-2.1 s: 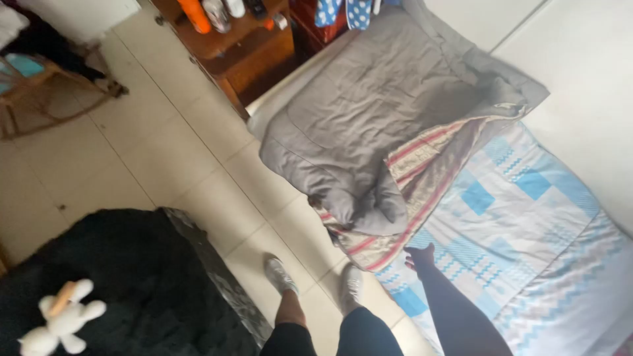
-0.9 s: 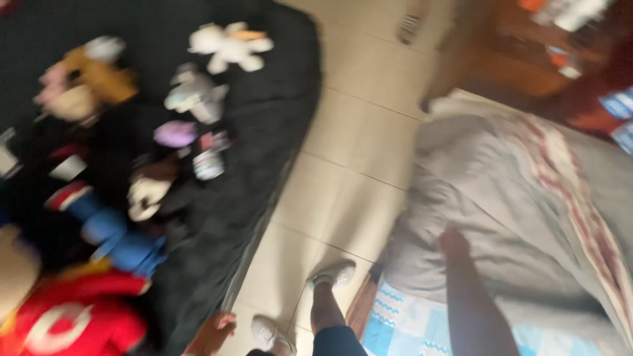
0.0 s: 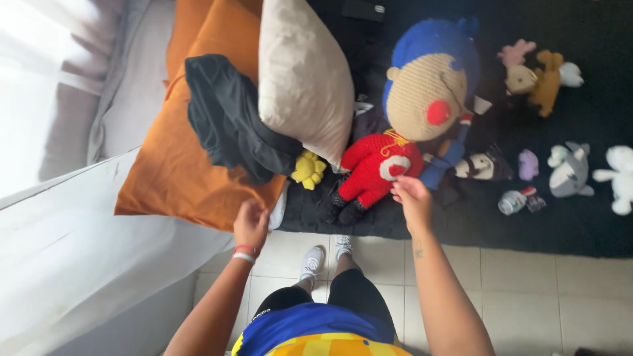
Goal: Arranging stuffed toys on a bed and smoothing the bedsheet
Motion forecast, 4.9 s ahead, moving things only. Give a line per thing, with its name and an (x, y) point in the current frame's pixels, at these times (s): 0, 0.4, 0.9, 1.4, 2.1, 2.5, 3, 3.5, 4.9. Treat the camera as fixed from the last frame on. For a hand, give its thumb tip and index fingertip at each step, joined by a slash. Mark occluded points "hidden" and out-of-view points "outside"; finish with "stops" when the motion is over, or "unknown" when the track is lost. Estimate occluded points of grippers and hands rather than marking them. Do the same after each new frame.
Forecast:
beige square cushion: (305, 84) (306, 76) (335, 24) outside outside outside outside hidden hidden
black garment: (229, 119) (217, 111) (242, 121) (353, 25) (334, 68) (334, 68) (334, 68) (334, 68) hidden
orange pillow: (183, 158) (183, 158) (183, 158) (183, 158) (238, 133) (261, 130) (253, 221) outside outside
left hand: (268, 211)/(260, 207) (276, 117)/(233, 112) (325, 101)/(314, 91) (360, 55)/(349, 25) (199, 157)/(173, 144) (243, 166)/(234, 159) (211, 305)/(210, 287) outside outside
right hand: (394, 186)/(398, 179) (332, 166)/(336, 153) (337, 98)/(318, 110) outside (352, 102)/(350, 94) (331, 110)/(333, 75) (289, 110)/(265, 76) (260, 277)/(239, 263) outside/(259, 350)

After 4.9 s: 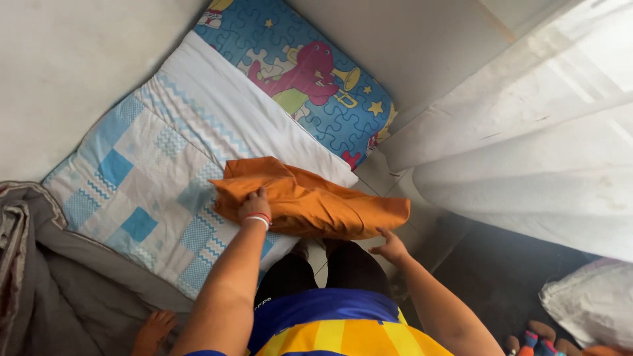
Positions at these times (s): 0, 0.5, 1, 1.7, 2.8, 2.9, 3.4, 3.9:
orange pillow: (307, 203) (293, 202) (291, 212) (224, 272) (313, 111) (314, 119) (313, 108) (318, 94)
left hand: (260, 202)/(262, 189) (261, 223)/(266, 213) (254, 230)/(257, 224) (253, 273)/(261, 273) (194, 179)/(193, 175) (218, 185)/(212, 176) (264, 97)/(242, 96) (253, 50)/(240, 66)
right hand: (368, 248)/(377, 226) (323, 246)/(321, 209) (316, 249)/(331, 223) (338, 254)/(338, 226) (353, 215)/(354, 210) (368, 200)/(369, 193) (375, 124)/(391, 143) (385, 126)/(395, 122)

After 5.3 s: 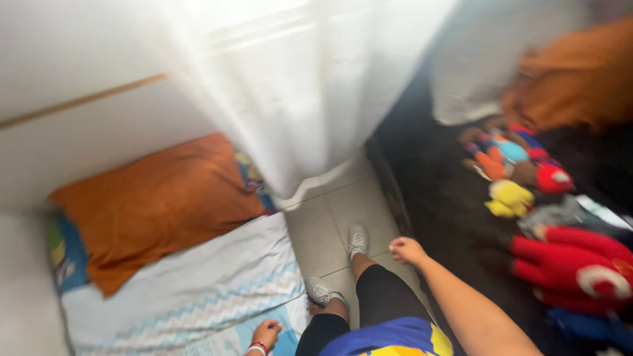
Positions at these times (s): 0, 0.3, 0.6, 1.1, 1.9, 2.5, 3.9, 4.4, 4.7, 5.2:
beige square cushion: hidden outside outside outside outside outside (324, 218) (289, 318) (193, 293) (53, 257)
left hand: (285, 320)/(283, 319) (311, 255)/(310, 254) (414, 215)/(412, 214) (547, 142)/(567, 122) (551, 99)/(562, 86) (568, 74)/(567, 74) (306, 269)/(295, 259) (274, 344)/(269, 338) (198, 345)/outside (127, 290)/(113, 298)
right hand: (389, 246)/(390, 245) (443, 220)/(439, 217) (547, 208)/(543, 204) (629, 175)/(622, 173) outside outside (406, 211)/(419, 158) (310, 283)/(280, 256) (219, 236)/(196, 222) (34, 208)/(1, 197)

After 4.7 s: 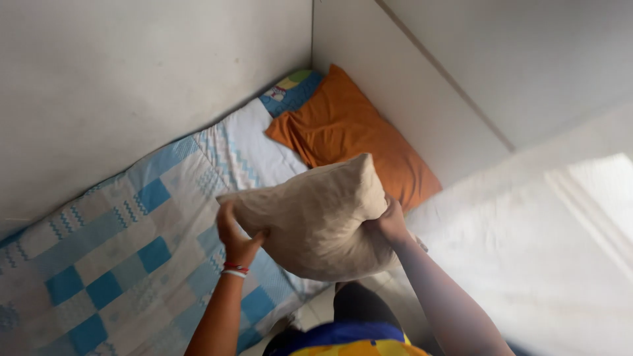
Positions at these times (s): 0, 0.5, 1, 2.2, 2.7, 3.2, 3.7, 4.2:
beige square cushion: (312, 220) (298, 86) (292, 64) (299, 94) (299, 94) hidden hidden hidden
left hand: (264, 233)/(237, 206) (273, 144)/(264, 135) (265, 100)/(261, 106) unknown
right hand: (361, 222)/(366, 197) (337, 70)/(339, 46) (314, 46)/(322, 31) (346, 209)/(334, 196) (292, 308)/(288, 305) outside outside outside

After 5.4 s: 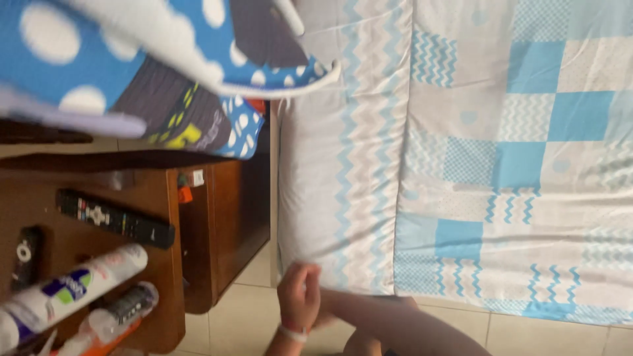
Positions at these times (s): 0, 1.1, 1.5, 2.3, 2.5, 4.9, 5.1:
left hand: (314, 271)/(320, 271) (268, 56)/(211, 21) (245, 53)/(213, 4) (269, 121)/(230, 70) (309, 231)/(314, 199) (606, 349)/(610, 334) outside
right hand: (307, 298)/(294, 286) (324, 194)/(314, 190) (293, 127)/(282, 115) (319, 335)/(302, 332) (404, 233)/(407, 220) unknown

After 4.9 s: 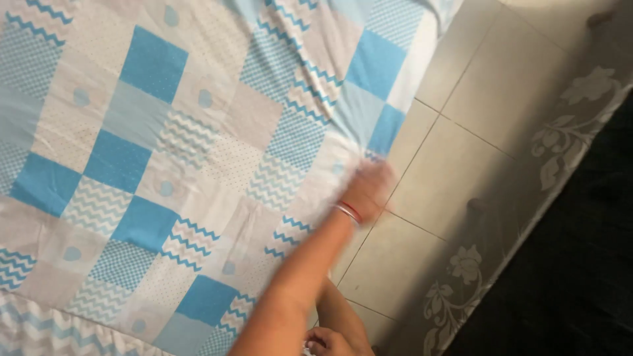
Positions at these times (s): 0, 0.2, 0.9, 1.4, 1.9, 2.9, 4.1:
left hand: (384, 208)/(379, 190) (423, 280)/(433, 251) outside outside outside/(511, 331) outside unknown

